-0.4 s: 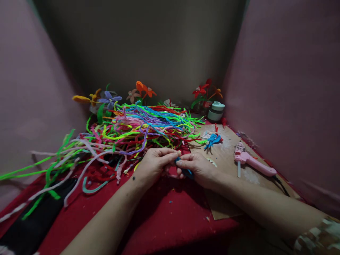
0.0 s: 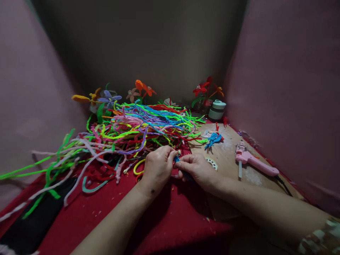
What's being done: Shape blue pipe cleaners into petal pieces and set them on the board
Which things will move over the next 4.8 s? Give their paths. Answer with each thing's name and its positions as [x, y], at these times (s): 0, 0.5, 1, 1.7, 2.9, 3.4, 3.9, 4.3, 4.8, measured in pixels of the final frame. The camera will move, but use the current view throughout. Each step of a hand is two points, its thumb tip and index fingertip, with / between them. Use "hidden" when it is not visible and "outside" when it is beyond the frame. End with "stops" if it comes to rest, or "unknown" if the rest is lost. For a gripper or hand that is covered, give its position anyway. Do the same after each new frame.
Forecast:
blue pipe cleaner: [177, 161] [177, 160] [179, 167] [182, 151] [181, 155] [183, 151] [186, 152] [184, 154] [181, 156]
left hand: [175, 151]/[177, 158] [180, 154]/[176, 158] [181, 156]/[176, 163] [186, 158]/[180, 170] [184, 165]/[179, 174] [181, 160]/[181, 161] [182, 160]/[184, 157] [180, 157]/[183, 161] [175, 162]/[177, 166]
right hand: [174, 164]/[179, 174] [175, 166]/[178, 171] [178, 163]/[173, 171] [181, 153]/[176, 156] [180, 155]/[179, 158] [183, 149]/[186, 153] [185, 147]/[187, 150] [182, 153]/[181, 156] [182, 161]/[182, 163]

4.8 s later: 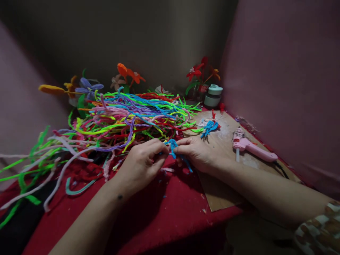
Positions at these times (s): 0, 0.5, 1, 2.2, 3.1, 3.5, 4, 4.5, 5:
left hand: [166, 155]/[169, 160] [167, 160]/[171, 162] [177, 161]/[182, 160] [180, 153]/[172, 151] [175, 157]/[179, 143] [174, 163]/[177, 140] [175, 152]/[173, 149] [174, 149]/[171, 155] [173, 150]/[173, 156]
right hand: [174, 154]/[174, 156] [175, 155]/[173, 158] [175, 153]/[176, 153] [174, 155]/[173, 156] [171, 148]/[173, 153] [171, 149]/[175, 152] [173, 146]/[174, 148] [174, 141]/[175, 148] [175, 138]/[176, 148]

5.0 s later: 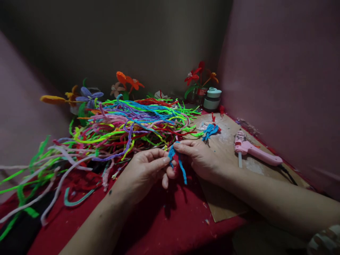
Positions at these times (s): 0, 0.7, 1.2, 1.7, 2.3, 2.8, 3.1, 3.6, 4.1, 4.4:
blue pipe cleaner: [173, 154] [166, 145] [167, 148] [169, 148] [167, 145] [170, 145] [171, 145] [174, 152] [173, 157] [173, 154]
left hand: [172, 157]/[172, 163] [169, 155]/[164, 160] [172, 160]/[168, 161] [173, 159]/[170, 156] [169, 155]/[167, 154] [174, 156]/[171, 153] [170, 153]/[170, 150] [171, 157]/[169, 158] [169, 156]/[163, 152] [166, 156]/[167, 152]
right hand: [174, 145]/[175, 155] [173, 152]/[172, 152] [174, 155]/[172, 156] [176, 156]/[175, 163] [171, 152]/[172, 163] [171, 152]/[177, 160] [168, 157]/[174, 158] [171, 152]/[174, 155] [170, 158]/[171, 156] [171, 153]/[172, 154]

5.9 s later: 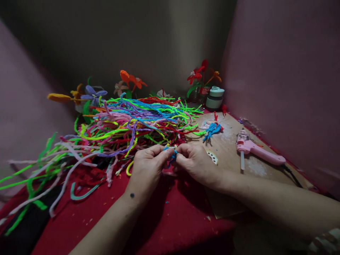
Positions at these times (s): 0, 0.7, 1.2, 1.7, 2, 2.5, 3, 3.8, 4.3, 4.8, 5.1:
blue pipe cleaner: [172, 154] [167, 155] [169, 160] [170, 162] [168, 164] [170, 165] [176, 149] [179, 146] [181, 141] [182, 142] [186, 137]
left hand: [174, 150]/[172, 159] [171, 150]/[170, 151] [171, 154]/[169, 160] [170, 153]/[168, 155] [169, 154]/[167, 162] [173, 157]/[170, 165] [173, 155]/[166, 165] [172, 149]/[167, 162] [183, 154]/[177, 158] [188, 161]/[181, 165] [188, 167]/[181, 170]
right hand: [177, 157]/[176, 163] [173, 155]/[171, 158] [172, 163]/[175, 162] [171, 165]/[172, 166] [169, 168]/[169, 170] [166, 169]/[171, 173] [173, 152]/[179, 155] [173, 149]/[181, 155] [178, 142]/[183, 149] [177, 144]/[183, 150] [181, 138]/[189, 144]

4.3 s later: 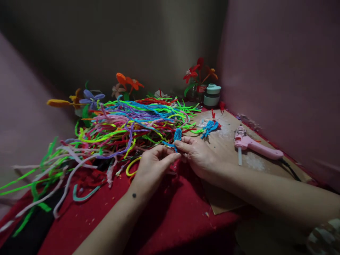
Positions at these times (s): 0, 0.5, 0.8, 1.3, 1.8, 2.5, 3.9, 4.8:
blue pipe cleaner: [177, 140] [178, 141] [181, 136] [172, 145] [167, 152] [166, 157] [167, 158] [165, 161]
left hand: [179, 153]/[174, 157] [184, 159]/[178, 163] [185, 166]/[178, 169] [169, 148]/[165, 154] [169, 155]/[172, 149] [168, 150]/[168, 152] [170, 151]/[169, 156] [168, 149]/[164, 156]
right hand: [174, 141]/[179, 148] [173, 143]/[180, 149] [177, 137]/[185, 143] [169, 152]/[175, 153] [169, 163]/[172, 164] [168, 159]/[171, 167] [169, 164]/[169, 165] [167, 169]/[168, 173]

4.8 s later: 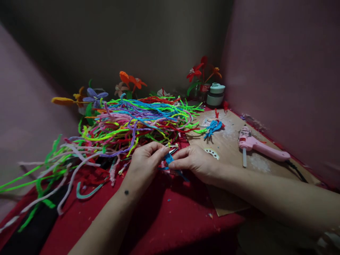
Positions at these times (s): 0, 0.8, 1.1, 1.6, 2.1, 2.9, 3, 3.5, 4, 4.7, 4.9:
blue pipe cleaner: [169, 160] [169, 159] [169, 160] [170, 150] [174, 146] [180, 142] [180, 142] [179, 142] [176, 144] [173, 149] [173, 149]
left hand: [172, 148]/[168, 155] [170, 147]/[169, 153] [172, 147]/[170, 154] [175, 154]/[172, 156] [172, 156]/[170, 164] [185, 165]/[180, 171] [183, 163]/[181, 172] [179, 163]/[180, 172] [164, 144]/[164, 145] [173, 154]/[172, 154] [173, 157]/[172, 156]
right hand: [170, 168]/[172, 173] [171, 158]/[167, 164] [172, 161]/[171, 164] [173, 154]/[172, 156] [174, 153]/[177, 157] [177, 147]/[182, 147] [177, 148]/[182, 147] [175, 149]/[182, 149] [175, 151]/[179, 151] [174, 159]/[178, 158] [173, 160]/[177, 158]

